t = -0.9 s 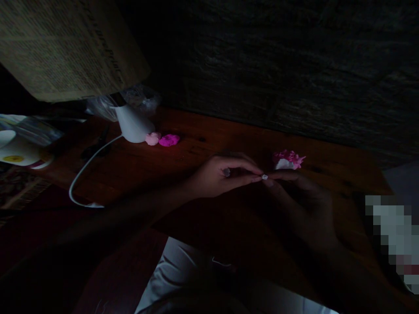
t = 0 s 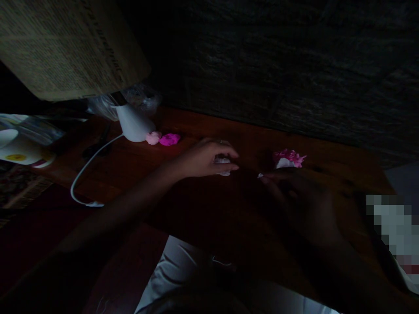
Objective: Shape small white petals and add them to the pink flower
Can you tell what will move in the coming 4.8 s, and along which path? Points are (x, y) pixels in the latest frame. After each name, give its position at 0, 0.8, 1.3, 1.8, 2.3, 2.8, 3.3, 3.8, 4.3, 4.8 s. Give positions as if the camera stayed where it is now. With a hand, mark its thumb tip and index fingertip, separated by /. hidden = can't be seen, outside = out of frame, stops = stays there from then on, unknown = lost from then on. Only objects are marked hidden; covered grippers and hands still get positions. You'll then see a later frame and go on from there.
white clay lump: (223, 167) (223, 170) (219, 169) (225, 175) (237, 184) (243, 173) (243, 175) (253, 174) (244, 174) (224, 160)
small rolled white petal bud: (261, 175) (249, 190) stops
left hand: (238, 171)/(241, 163) (228, 169)/(233, 170) (223, 163)/(229, 163) (233, 170)/(236, 162) (249, 176)/(251, 165) (248, 165)/(252, 155) (250, 170)/(254, 161) (255, 186)/(261, 171) (254, 179)/(257, 172) (232, 165)/(238, 153)
right hand: (265, 183)/(260, 180) (260, 190)/(249, 190) (261, 189)/(250, 186) (252, 184)/(246, 180) (252, 183)/(247, 182) (269, 176)/(265, 171) (259, 179)/(255, 174) (260, 181)/(255, 178) (259, 178)/(255, 177) (263, 178)/(258, 171)

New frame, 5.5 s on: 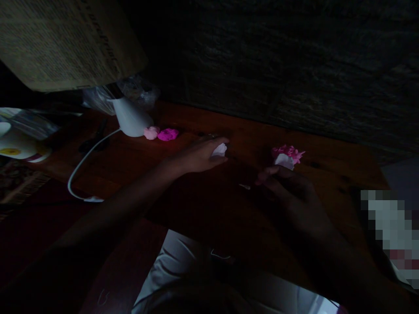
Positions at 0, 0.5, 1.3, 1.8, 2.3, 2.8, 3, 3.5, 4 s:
white clay lump: (219, 151) (209, 149) stops
small rolled white petal bud: (245, 187) (249, 187) (260, 177) (258, 168) (255, 167) (254, 181) (253, 180) (249, 192) (246, 188)
left hand: (226, 160)/(229, 143) (248, 186)/(251, 185) (262, 182)/(257, 176) (257, 171)/(262, 167) (258, 169)/(259, 167) (254, 184)/(254, 180) (255, 185)/(253, 179) (247, 194)/(248, 192) (262, 166)/(259, 165)
right hand: (258, 174)/(257, 180) (263, 174)/(262, 164) (281, 170)/(279, 164) (274, 171)/(273, 180) (267, 170)/(265, 165) (272, 168)/(262, 169) (273, 169)/(264, 173) (265, 171)/(257, 174) (267, 170)/(256, 171)

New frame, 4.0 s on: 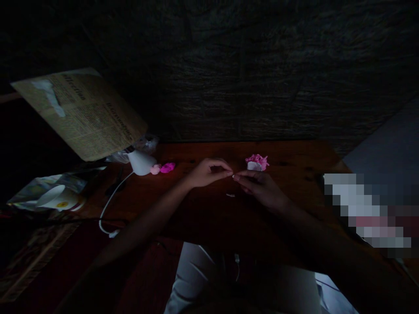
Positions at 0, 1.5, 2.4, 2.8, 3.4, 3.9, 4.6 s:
left hand: (233, 175)/(233, 175) (242, 176)/(241, 171) (240, 172)/(237, 174) (242, 174)/(240, 178) (243, 174)/(238, 175) (242, 174)/(238, 174) (240, 172)/(238, 169)
right hand: (233, 177)/(232, 180) (238, 172)/(237, 176) (241, 171)/(239, 174) (238, 173)/(238, 174) (240, 170)/(239, 176) (240, 169)/(239, 178) (240, 170)/(239, 173)

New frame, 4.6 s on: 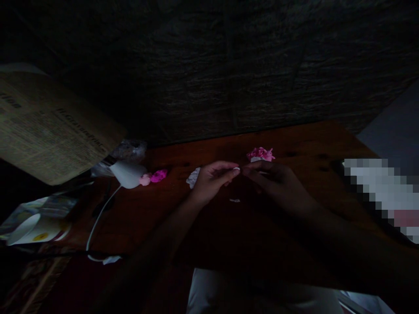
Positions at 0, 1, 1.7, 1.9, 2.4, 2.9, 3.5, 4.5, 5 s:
small rolled white petal bud: (235, 201) (235, 201) (235, 201) (235, 201) (235, 201) (235, 201) (237, 200) (239, 176) (237, 174)
small flat white petal: (237, 169) (241, 172) (240, 174) (240, 172) (240, 172) (242, 170) (248, 169) stops
left hand: (241, 173)/(238, 168) (244, 177)/(237, 157) (243, 179)/(237, 161) (242, 177)/(236, 160) (239, 173)/(235, 158) (241, 174)/(239, 165) (237, 205)/(238, 199) (240, 181)/(240, 176) (240, 181)/(239, 175)
right hand: (241, 171)/(240, 173) (243, 171)/(242, 166) (240, 174)/(236, 178) (241, 174)/(238, 178) (240, 173)/(237, 177) (239, 174)/(239, 178) (240, 172)/(243, 179) (246, 167)/(244, 161) (244, 170)/(245, 167)

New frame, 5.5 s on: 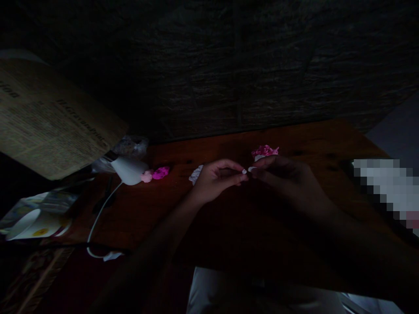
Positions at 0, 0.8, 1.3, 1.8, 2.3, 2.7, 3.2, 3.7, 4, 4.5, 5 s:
small rolled white petal bud: (244, 172) (245, 170) (246, 168) (247, 168) (246, 167) (246, 167) (246, 167) (245, 166) (245, 166) (246, 166) (244, 161)
small flat white petal: (251, 168) (248, 169) (249, 166) (248, 167) (247, 166) (247, 167) (247, 167) (246, 165) (245, 165) (247, 165) (244, 160)
left hand: (249, 179)/(242, 173) (248, 176)/(242, 171) (249, 174)/(245, 169) (248, 175)/(246, 169) (247, 174)/(244, 168) (247, 174)/(245, 169) (247, 174)/(244, 169) (248, 172)/(240, 164) (247, 172)/(240, 165) (244, 171)/(243, 165) (242, 167)/(237, 156)
right hand: (251, 171)/(253, 171) (248, 174)/(248, 171) (250, 169)/(252, 168) (247, 173)/(248, 170) (248, 171)/(246, 169) (246, 171)/(246, 171) (246, 172)/(245, 171) (245, 172)/(244, 171) (245, 174)/(244, 172) (248, 171)/(245, 171) (247, 175)/(239, 165)

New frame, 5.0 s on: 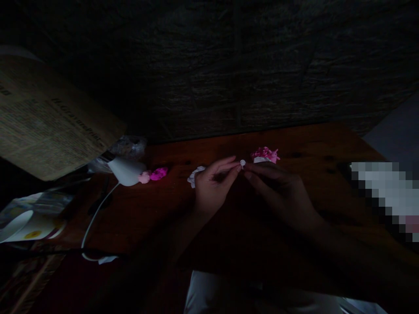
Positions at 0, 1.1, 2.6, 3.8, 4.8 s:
left hand: (241, 169)/(236, 158) (245, 172)/(243, 163) stops
right hand: (246, 177)/(239, 167) (251, 171)/(246, 172) (250, 168)/(248, 172) (248, 171)/(245, 172) (247, 171)/(245, 170)

